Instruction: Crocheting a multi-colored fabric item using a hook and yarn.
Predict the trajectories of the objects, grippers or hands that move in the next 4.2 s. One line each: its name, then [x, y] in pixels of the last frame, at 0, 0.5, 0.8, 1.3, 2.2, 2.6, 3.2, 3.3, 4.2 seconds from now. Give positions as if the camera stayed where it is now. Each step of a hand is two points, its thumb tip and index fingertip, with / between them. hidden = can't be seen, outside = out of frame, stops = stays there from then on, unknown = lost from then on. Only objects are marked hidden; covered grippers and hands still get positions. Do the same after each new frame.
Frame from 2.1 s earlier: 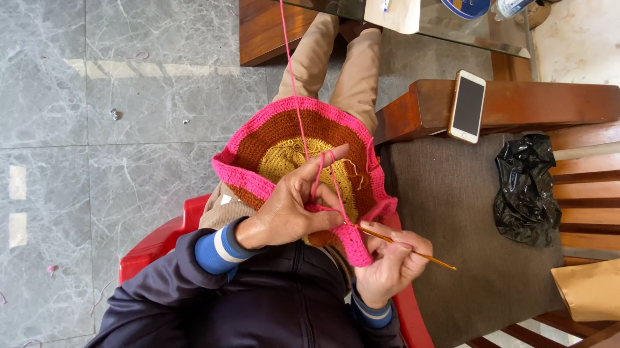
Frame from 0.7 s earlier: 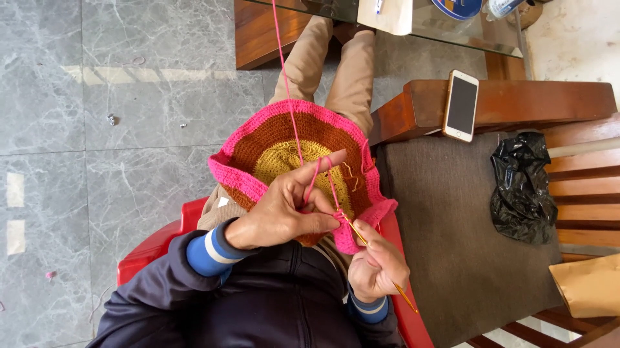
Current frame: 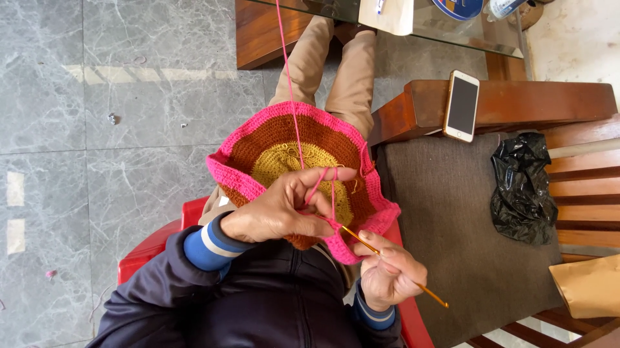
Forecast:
orange crochet hook: [392, 265] [378, 239] [386, 236] [372, 228] [347, 243] [390, 256] [386, 230] [387, 230] [389, 249]
pink yarn strand: [293, 102] [289, 101] [293, 100] [297, 101] [284, 102] [284, 102] [276, 103] [274, 103] [295, 103]
left hand: [334, 233]/[356, 174] [344, 228]/[348, 157] [339, 233]/[350, 160] [338, 235]/[356, 169] [336, 219]/[344, 163] [322, 210]/[337, 197] [328, 201]/[301, 205] [320, 219]/[305, 219] [336, 228]/[347, 158]
right hand: [389, 263]/[391, 255] [373, 233]/[371, 224] [381, 224]/[372, 216] [364, 218]/[366, 210] [339, 226]/[343, 223] [390, 250]/[389, 245] [397, 225]/[383, 226] [394, 227]/[382, 228] [389, 248]/[391, 239]

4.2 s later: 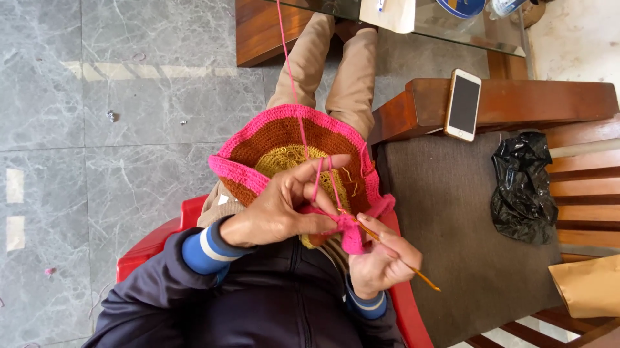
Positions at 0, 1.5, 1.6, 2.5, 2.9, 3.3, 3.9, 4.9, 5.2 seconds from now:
orange crochet hook: [389, 249] [401, 256] [402, 246] [380, 238] [387, 216] [386, 250] [393, 252] [369, 244] [383, 246]
pink yarn strand: [295, 102] [287, 102] [289, 102] [286, 101] [286, 102] [287, 103] [287, 103] [311, 101] [302, 101]
left hand: [336, 228]/[347, 157] [325, 232]/[353, 196] [330, 231]/[354, 195] [342, 224]/[359, 174] [335, 226]/[352, 189] [335, 216]/[349, 180] [334, 214]/[344, 196] [350, 232]/[355, 172] [346, 223]/[354, 177]
right hand: [390, 248]/[392, 239] [405, 257]/[400, 250] [407, 245]/[400, 238] [377, 235]/[381, 221] [401, 214]/[385, 213] [373, 231]/[372, 230] [394, 247]/[386, 239] [364, 225]/[368, 219] [383, 237]/[378, 231]

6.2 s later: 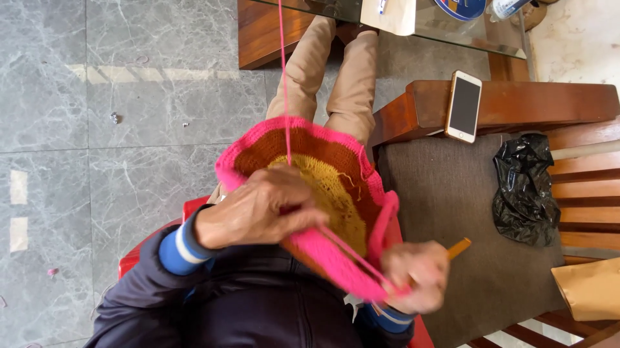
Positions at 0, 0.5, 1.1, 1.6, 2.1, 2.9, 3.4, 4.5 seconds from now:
pink, brown and yellow crochet piece: [320, 193] [306, 246] [312, 223] [289, 195] [286, 190] [281, 191] stops
orange crochet hook: [431, 266] [390, 260] [390, 235] [383, 243] [389, 239] [403, 253] [398, 269] [402, 275]
pink yarn strand: [286, 102] [292, 99] [282, 99] [303, 97] [299, 97] [297, 98] [297, 99] [297, 93]
left hand: [327, 222]/[314, 221] [335, 236]/[352, 163] [331, 195]/[341, 172] [353, 231]/[345, 158] [344, 239]/[364, 176] [342, 231]/[364, 184] [338, 235]/[364, 184] [339, 237]/[358, 200]
right hand: [412, 287]/[426, 282] [397, 255]/[383, 261] [399, 231]/[385, 233] [380, 235]/[379, 229] [392, 234]/[386, 227] [404, 250]/[400, 248] [398, 268]/[396, 258] [401, 262]/[403, 265]

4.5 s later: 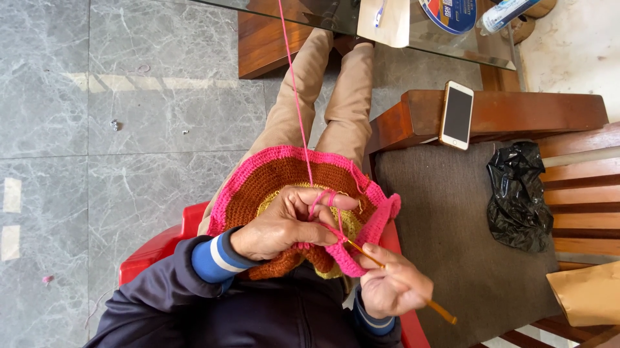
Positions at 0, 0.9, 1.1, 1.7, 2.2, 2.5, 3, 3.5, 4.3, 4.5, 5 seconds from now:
pink, brown and yellow crochet piece: [281, 196] [283, 195] [280, 196] [278, 193] [324, 189] [328, 225] [328, 239] [336, 240] [296, 198] [284, 197] [278, 200]
orange crochet hook: [399, 278] [401, 247] [401, 252] [374, 207] [318, 133] [392, 192] [407, 194] [428, 217] [414, 194] [406, 186] [407, 196]
pink yarn strand: [297, 102] [299, 99] [300, 101] [286, 102] [259, 66] [289, 72] [282, 81] [286, 85] [308, 87] [291, 91] [300, 95]
left hand: [337, 240]/[356, 205] [344, 242]/[363, 201] [339, 239]/[358, 206] [339, 204]/[345, 199] [279, 146]/[284, 142] [351, 189]/[353, 189] [357, 207]/[364, 161] [367, 193]/[336, 198] [379, 238]/[369, 151] [347, 204]/[365, 161] [348, 208]/[356, 165]
right hand: [398, 266]/[400, 268] [404, 242]/[402, 240] [405, 249]/[402, 244] [365, 200]/[359, 196] [415, 160]/[411, 155] [366, 208]/[354, 166] [388, 190]/[381, 176] [421, 212]/[421, 208] [410, 193]/[405, 187] [406, 185]/[396, 182] [392, 194]/[384, 188]

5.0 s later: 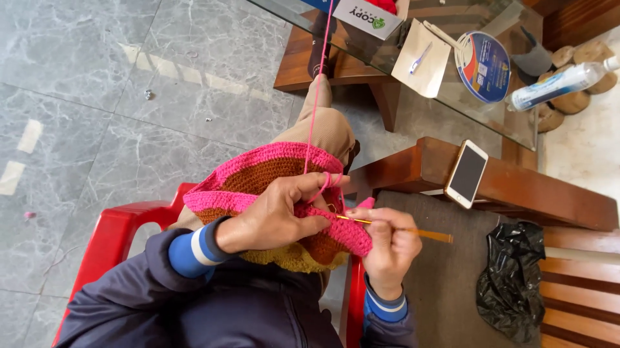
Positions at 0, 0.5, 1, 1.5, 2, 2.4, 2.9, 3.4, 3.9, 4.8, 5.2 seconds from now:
pink, brown and yellow crochet piece: [266, 193] [269, 192] [273, 194] [308, 214] [276, 195] [273, 192] [270, 192] [271, 191] [302, 209] [267, 191] [273, 192]
orange crochet hook: [392, 227] [385, 255] [377, 231] [385, 234] [373, 246] [388, 243] [404, 248] [404, 243] [391, 236] [365, 227] [353, 222]
pink yarn strand: [316, 102] [323, 102] [328, 103] [290, 102] [326, 103] [325, 105] [314, 101] [323, 100] [303, 96] [312, 98] [323, 99]
left hand: [331, 221]/[350, 182] [337, 221]/[347, 187] [348, 229]/[350, 210] [318, 195]/[300, 199] [346, 224]/[346, 167] [338, 229]/[347, 177] [335, 222]/[344, 202] [335, 222]/[338, 207] [311, 179]/[320, 171] [337, 217]/[313, 134] [344, 233]/[326, 149]
right hand: [378, 221]/[372, 214] [371, 241]/[369, 233] [365, 224]/[360, 217] [378, 232]/[366, 228] [358, 231]/[363, 222] [377, 236]/[367, 222] [395, 243]/[388, 234] [398, 240]/[390, 238] [385, 233]/[373, 230] [361, 230]/[360, 218] [351, 239]/[351, 233]

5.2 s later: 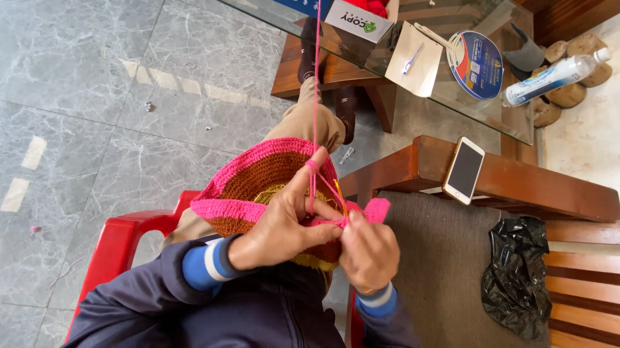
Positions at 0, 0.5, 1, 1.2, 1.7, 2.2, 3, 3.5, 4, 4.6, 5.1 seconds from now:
orange crochet hook: [351, 220] [386, 248] [381, 261] [376, 260] [381, 270] [393, 252] [376, 229] [381, 248] [383, 260] [382, 234] [360, 236]
pink yarn strand: [316, 102] [309, 100] [304, 100] [310, 100] [315, 102] [311, 102] [311, 104] [301, 106] [294, 105] [312, 105] [317, 103]
left hand: [341, 230]/[321, 150] [329, 226]/[330, 152] [330, 228]/[338, 161] [331, 228]/[337, 160] [333, 236]/[351, 176] [327, 233]/[347, 187] [327, 232]/[341, 185] [324, 223]/[332, 204] [324, 220]/[324, 218] [333, 249]/[330, 152] [339, 232]/[326, 153]
right hand: [350, 238]/[349, 231] [384, 245]/[380, 239] [375, 261]/[376, 258] [376, 251]/[370, 255] [377, 265]/[378, 265] [393, 253]/[394, 249] [373, 230]/[371, 223] [376, 238]/[361, 230] [383, 265]/[383, 250] [393, 233]/[383, 230] [359, 243]/[359, 234]

